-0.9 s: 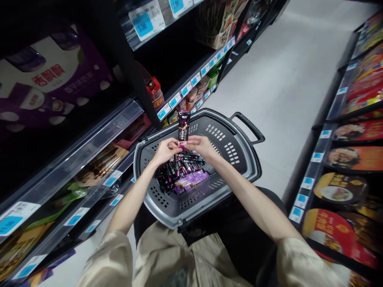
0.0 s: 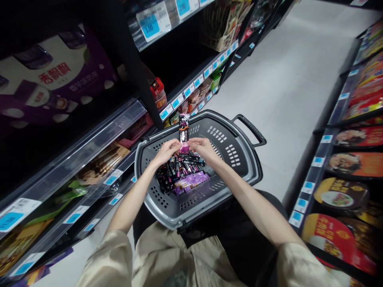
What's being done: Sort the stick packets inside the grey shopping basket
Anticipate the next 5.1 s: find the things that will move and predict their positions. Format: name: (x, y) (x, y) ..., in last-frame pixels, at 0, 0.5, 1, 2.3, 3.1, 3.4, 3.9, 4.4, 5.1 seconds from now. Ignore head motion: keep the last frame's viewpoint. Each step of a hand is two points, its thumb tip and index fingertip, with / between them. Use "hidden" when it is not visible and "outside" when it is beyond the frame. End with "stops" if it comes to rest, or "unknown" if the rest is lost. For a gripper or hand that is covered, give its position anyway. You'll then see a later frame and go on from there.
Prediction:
black and magenta stick packet: (184, 134) (182, 138) (183, 144) (182, 146) (183, 143) (183, 143) stops
right hand: (185, 142)/(186, 143) (182, 144)/(185, 146) (182, 141)/(189, 151) (178, 147)/(185, 153) (183, 147)/(189, 143) stops

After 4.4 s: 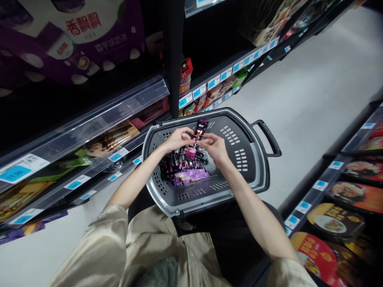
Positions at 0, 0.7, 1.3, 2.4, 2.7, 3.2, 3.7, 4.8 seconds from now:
black and magenta stick packet: (196, 139) (196, 139) (195, 139) (194, 137) (183, 130) (190, 139) (198, 138) (200, 147)
left hand: (198, 143)/(194, 136) (198, 144)/(193, 137) (197, 144)/(194, 138) (194, 139)/(192, 132) (191, 126)/(190, 127) (199, 142)/(199, 145) (201, 150)/(198, 152) (199, 154)/(193, 152)
right hand: (195, 141)/(202, 137) (195, 141)/(201, 136) (195, 141)/(202, 137) (196, 138)/(198, 138) (195, 140)/(195, 140) (200, 134)/(202, 130) (205, 132)/(208, 129) (202, 140)/(208, 133)

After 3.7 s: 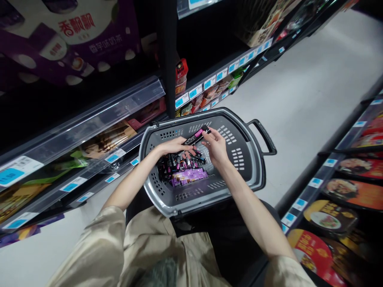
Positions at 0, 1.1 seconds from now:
black and magenta stick packet: (195, 138) (197, 147)
right hand: (201, 132)/(205, 129) (198, 140)/(205, 133)

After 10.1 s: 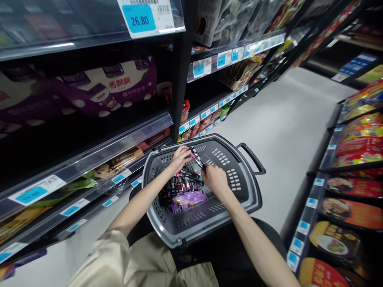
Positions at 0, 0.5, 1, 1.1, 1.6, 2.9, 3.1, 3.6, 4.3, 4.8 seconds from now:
left hand: (192, 150)/(187, 149) (200, 161)/(195, 158) (201, 162)/(194, 160) (201, 162)/(196, 159) (201, 160)/(195, 157) (201, 163)/(197, 156) (201, 161)/(196, 156) (203, 166)/(199, 159) (203, 164)/(197, 158) (199, 156)/(197, 155)
right hand: (203, 170)/(205, 170) (195, 169)/(195, 170) (197, 165)/(197, 166) (197, 164)/(198, 166) (200, 160)/(199, 167) (200, 161)/(209, 171) (200, 159)/(209, 169) (205, 156)/(206, 163) (200, 161)/(204, 156) (201, 160)/(204, 155)

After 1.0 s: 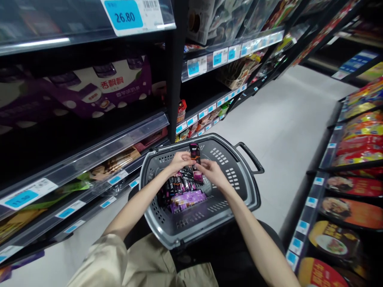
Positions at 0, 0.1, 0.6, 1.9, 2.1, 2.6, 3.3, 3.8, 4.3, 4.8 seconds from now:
black and magenta stick packet: (196, 163) (197, 163) (197, 162) (199, 161) (198, 159) (200, 162) (199, 156) (197, 156) (210, 150) (208, 159)
left hand: (198, 163)/(192, 161) (198, 163)/(193, 160) (198, 161)/(192, 158) (198, 165)/(194, 157) (198, 163)/(194, 157) (200, 167)/(196, 160) (200, 165)/(194, 159) (196, 157)/(195, 156) (195, 153)/(192, 148) (203, 175)/(203, 171)
right hand: (194, 167)/(194, 168) (194, 165)/(195, 168) (196, 162)/(196, 169) (197, 162)/(206, 172) (197, 160)/(207, 171) (201, 157)/(203, 164) (197, 162)/(201, 158) (198, 161)/(201, 156) (218, 150)/(220, 150) (212, 152)/(219, 155)

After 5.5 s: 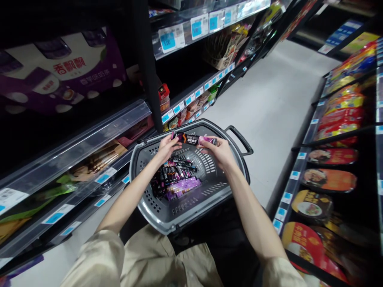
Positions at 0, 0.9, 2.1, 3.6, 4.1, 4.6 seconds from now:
black and magenta stick packet: (194, 140) (187, 152) (186, 152) hidden hidden (181, 151)
left hand: (181, 139)/(178, 138) (189, 148)/(184, 153) (189, 152)/(187, 153) unknown
right hand: (199, 141)/(201, 141) (185, 150)/(188, 156) (182, 159)/(185, 159) unknown

